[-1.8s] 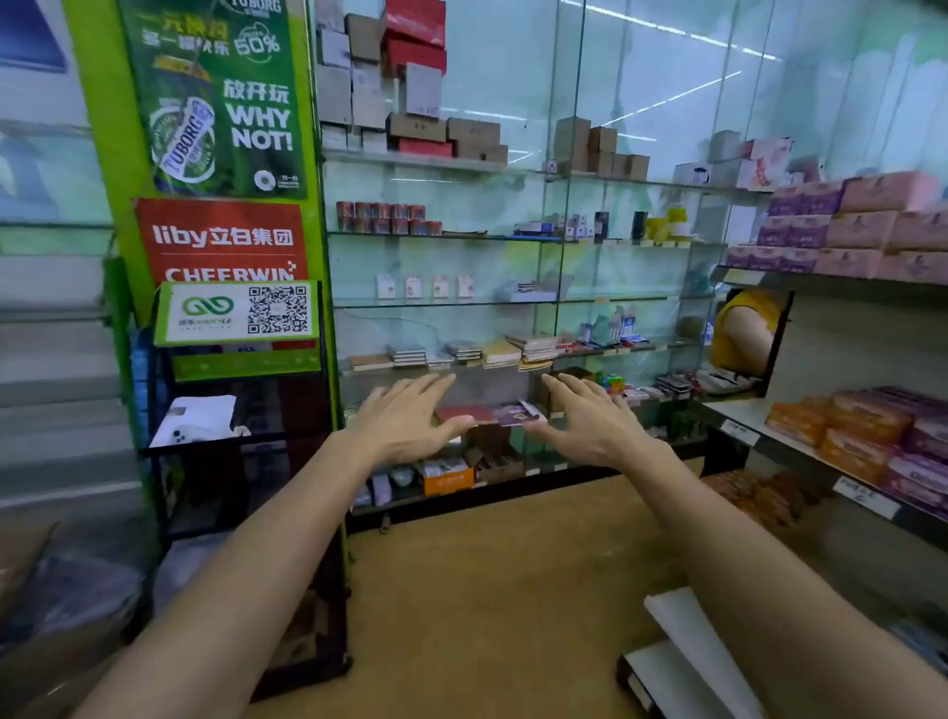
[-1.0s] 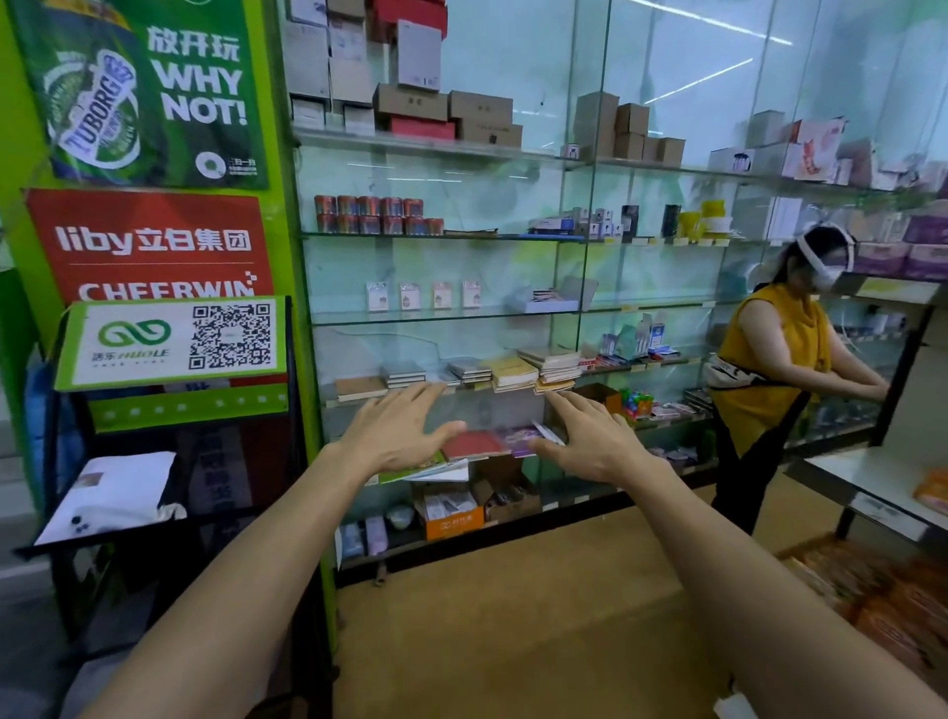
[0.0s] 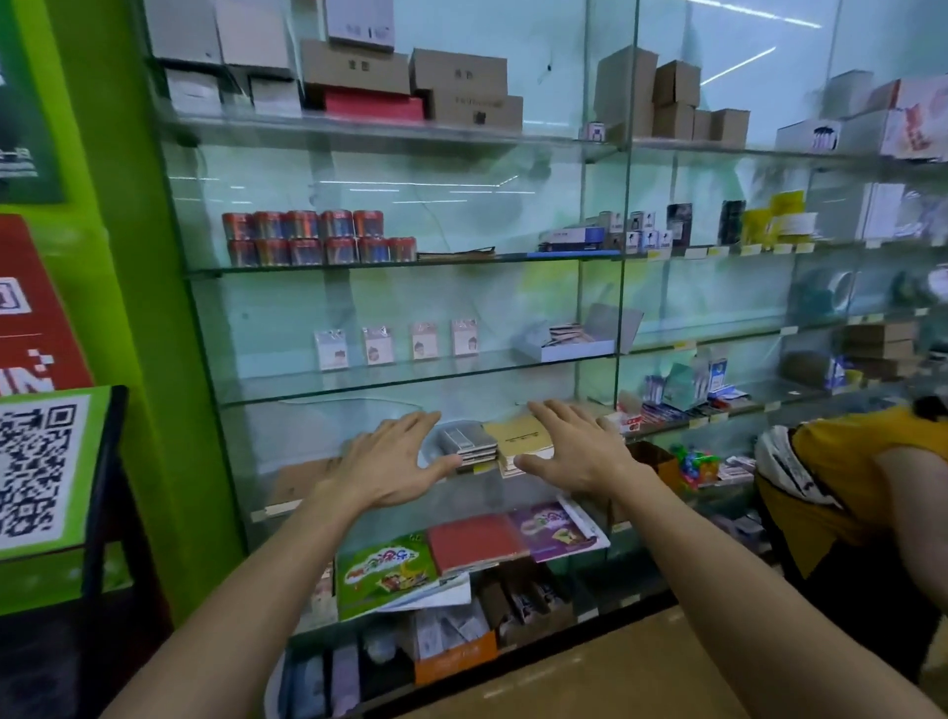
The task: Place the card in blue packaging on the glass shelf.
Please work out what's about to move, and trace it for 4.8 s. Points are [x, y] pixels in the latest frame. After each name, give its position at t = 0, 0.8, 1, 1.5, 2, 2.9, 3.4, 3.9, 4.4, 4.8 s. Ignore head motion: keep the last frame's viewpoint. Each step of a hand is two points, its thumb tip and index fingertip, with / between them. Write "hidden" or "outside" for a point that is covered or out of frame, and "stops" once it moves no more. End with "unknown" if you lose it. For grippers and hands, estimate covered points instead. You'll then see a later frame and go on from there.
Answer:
card in blue packaging: hidden [532, 331] [532, 331] [532, 331] [536, 332] [450, 320] [417, 331] [367, 346] [335, 358] [332, 359]
left hand: [460, 454]/[440, 406] [481, 363]/[473, 342] [488, 358]/[481, 338] [514, 342]/[508, 326] [511, 341]/[508, 327] [436, 314]/[440, 313] [405, 312]/[407, 315] [355, 325]/[357, 327] [313, 342]/[314, 339] [316, 346]/[319, 344]
right hand: [516, 454]/[530, 396] [521, 376]/[534, 349] [525, 368]/[538, 344] [543, 333]/[553, 327] [542, 334]/[549, 335] [461, 325]/[465, 324] [439, 323]/[439, 327] [379, 347]/[384, 350] [346, 356]/[350, 359] [345, 357]/[349, 357]

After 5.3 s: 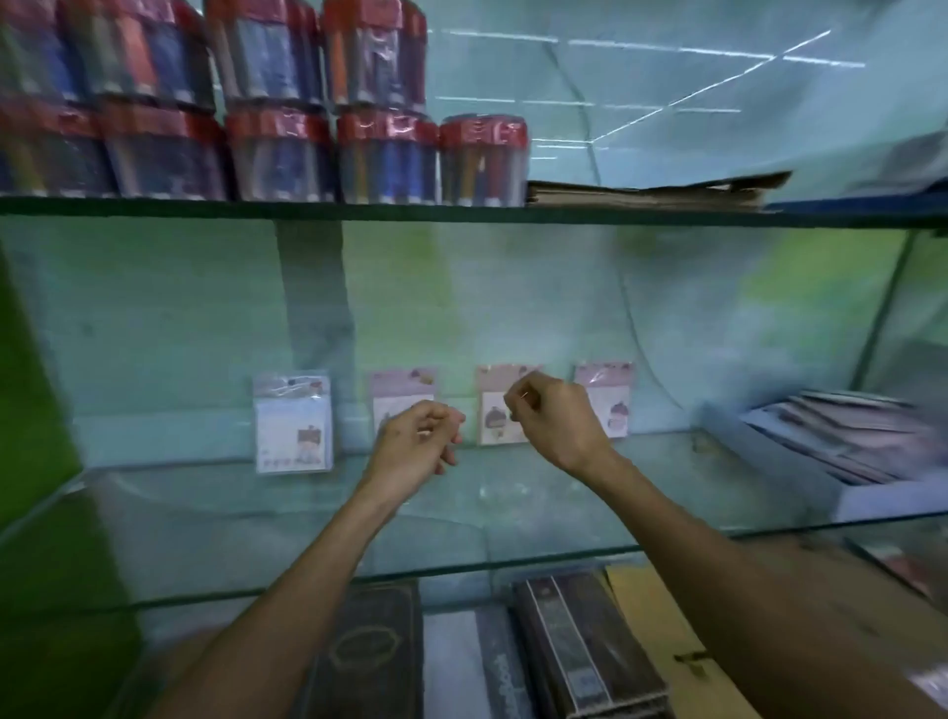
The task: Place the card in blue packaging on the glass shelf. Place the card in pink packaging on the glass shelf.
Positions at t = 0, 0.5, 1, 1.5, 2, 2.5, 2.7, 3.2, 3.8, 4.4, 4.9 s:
card in purple packaging: hidden hidden [833, 415] [754, 364] [604, 396] [526, 447] [497, 442] [411, 416] stops
left hand: [453, 419]/[460, 423] [677, 434]/[689, 437] [762, 431]/[767, 437] [675, 414]/[677, 416] [576, 378]/[585, 378] [513, 398]/[520, 414] [473, 400]/[469, 401] [406, 451]/[410, 442] [431, 445]/[436, 437] [670, 434]/[677, 436] [759, 434]/[767, 435]
right hand: [516, 398]/[512, 409] [762, 397]/[762, 388] [849, 417]/[856, 421] [817, 361]/[800, 372] [667, 410]/[655, 416] [563, 404]/[555, 402] [525, 394]/[517, 395] [434, 374]/[425, 377] [466, 354]/[462, 353] [734, 391]/[724, 391] [843, 418]/[839, 403]

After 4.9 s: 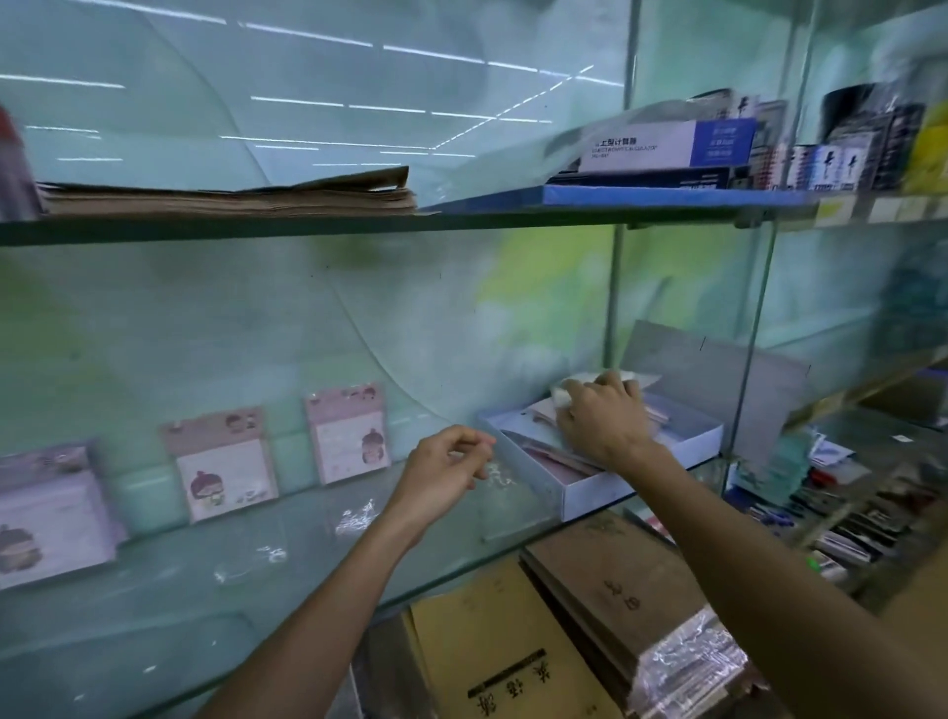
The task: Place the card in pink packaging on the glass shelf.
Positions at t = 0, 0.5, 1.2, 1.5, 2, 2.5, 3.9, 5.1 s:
card in peach-pink packaging: [592, 388] [555, 399] [367, 437] [276, 452] [263, 404] [229, 451] [211, 474] [211, 474]
left hand: [484, 445]/[493, 445] [436, 448]/[447, 447] [332, 453]/[344, 451] [236, 472]/[250, 464] [104, 441]/[183, 463] [144, 436]/[158, 427] [300, 425]/[310, 421] [460, 437]/[467, 432]
right hand: [570, 408]/[571, 393] [539, 380]/[540, 387] [402, 384]/[393, 393] [362, 425]/[328, 376] [291, 430]/[288, 423] [259, 475]/[258, 463] [399, 411]/[397, 418] [586, 335]/[585, 314]

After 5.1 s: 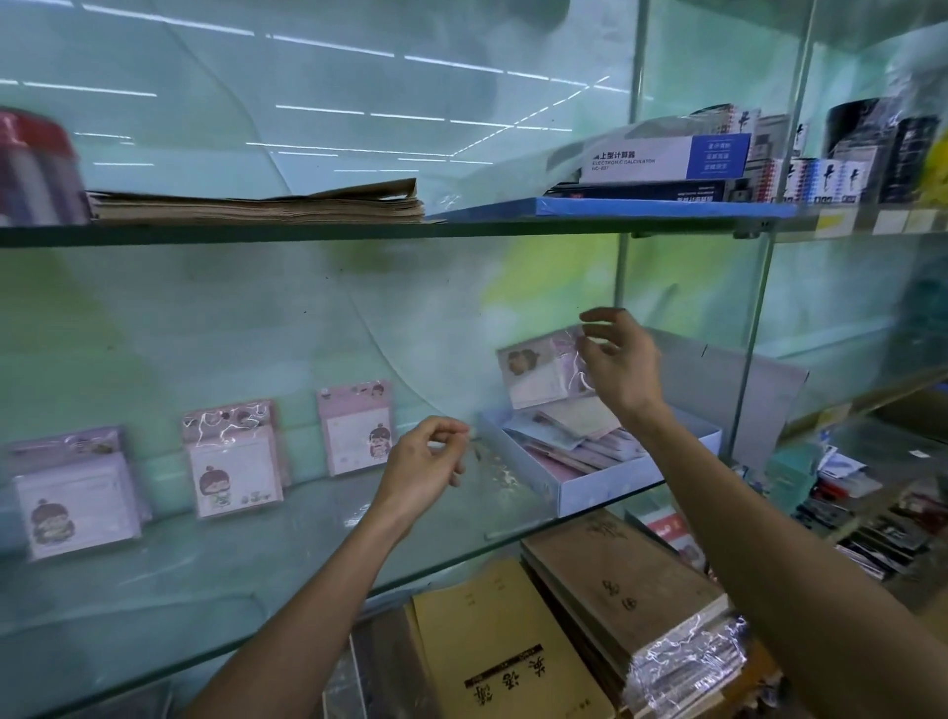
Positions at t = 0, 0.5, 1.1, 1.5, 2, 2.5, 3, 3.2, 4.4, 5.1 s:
card in purple packaging: [545, 368] [420, 422] [234, 435] [99, 479] [76, 492] stops
card in peach-pink packaging: hidden hidden [590, 410] [590, 410] [590, 410] [590, 410] [590, 410] [569, 409] [387, 421] [238, 464]
left hand: [461, 434]/[468, 429] [367, 409]/[385, 409] [165, 443]/[185, 443] [2, 514]/[9, 496] [8, 575]/[31, 558] [118, 523]/[131, 521] [389, 451]/[403, 451] [452, 436]/[463, 440] [322, 400]/[337, 402] [171, 411]/[183, 415]
right hand: [585, 339]/[584, 319] [438, 368]/[433, 346] [286, 367]/[286, 374] [116, 423]/[127, 428] [69, 442]/[73, 441] [219, 396]/[214, 399] [484, 400]/[484, 390] [539, 418]/[559, 392] [416, 411]/[404, 419] [276, 490]/[279, 483]

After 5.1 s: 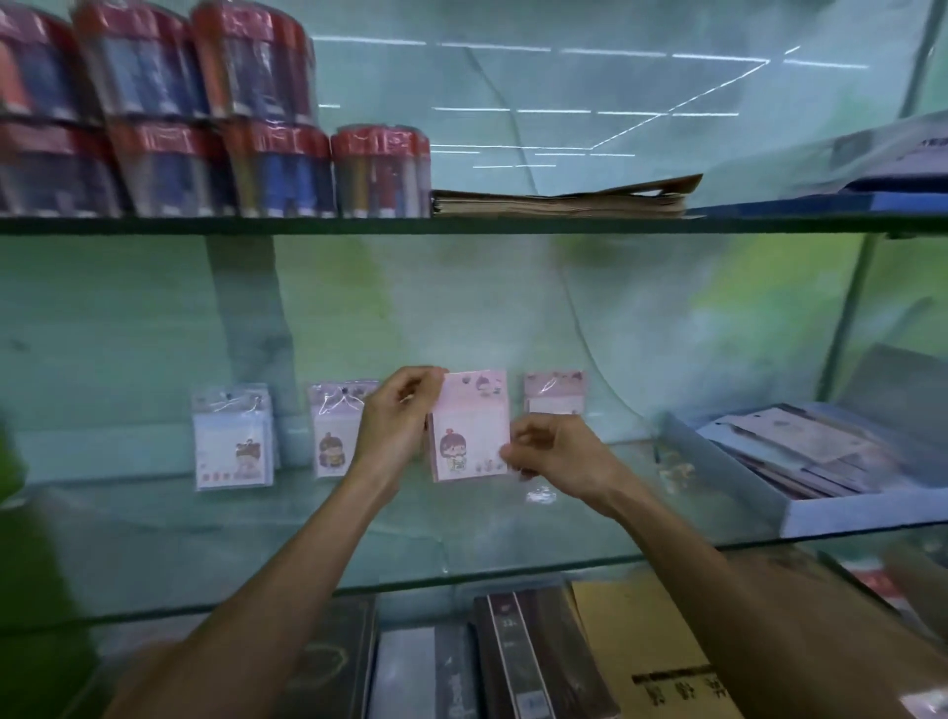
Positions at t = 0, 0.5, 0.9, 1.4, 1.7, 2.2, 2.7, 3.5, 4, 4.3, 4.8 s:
card in pink packaging: [800, 433] [800, 433] [800, 433] [800, 433] [783, 426] [739, 366] [632, 407] [554, 440] [558, 417] stops
card in blue packaging: hidden hidden hidden hidden hidden hidden [775, 436] [775, 436] [775, 436] [775, 436] [751, 430]
left hand: [436, 373]/[443, 377] [400, 414]/[407, 407] [447, 431]/[455, 428] [645, 447]/[655, 447] [704, 448]/[712, 450] [657, 418]/[664, 414] [590, 377]/[599, 381] [533, 391]/[532, 389] [527, 426]/[530, 420] [548, 436]/[554, 430] [669, 432]/[673, 432]
right hand: [504, 453]/[505, 448] [484, 448]/[488, 446] [511, 433]/[515, 424] [718, 418]/[721, 401] [772, 442]/[786, 427] [783, 360]/[763, 365] [666, 393]/[650, 397] [580, 397]/[577, 399] [586, 385]/[594, 386] [607, 380]/[614, 379] [728, 449]/[742, 436]

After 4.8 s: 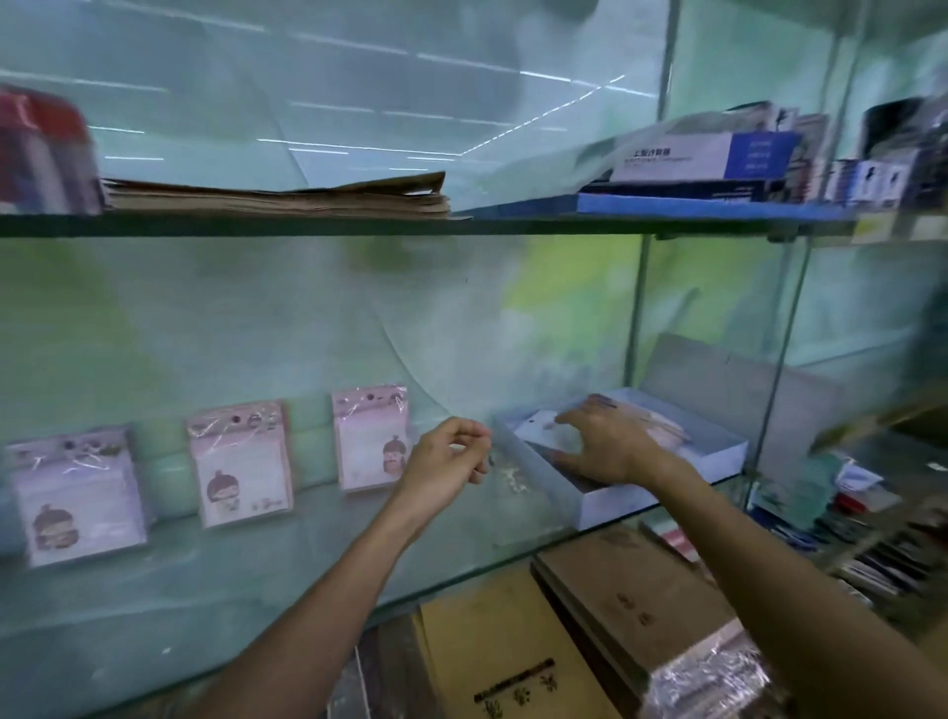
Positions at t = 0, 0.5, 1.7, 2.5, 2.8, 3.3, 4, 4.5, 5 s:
card in blue packaging: [548, 430] [558, 368] [215, 485] outside outside outside outside hidden hidden
card in pale packaging: hidden hidden hidden hidden hidden hidden hidden [601, 425] [596, 406]
left hand: [483, 440]/[487, 439] [473, 418]/[478, 411] [205, 417]/[213, 445] outside outside outside [328, 470]/[338, 478] [496, 422]/[507, 423] [505, 403]/[516, 399]
right hand: [539, 449]/[556, 432] [589, 363]/[576, 383] [281, 417]/[277, 417] outside outside outside [387, 404]/[383, 417] [586, 428]/[588, 438] [610, 389]/[617, 408]

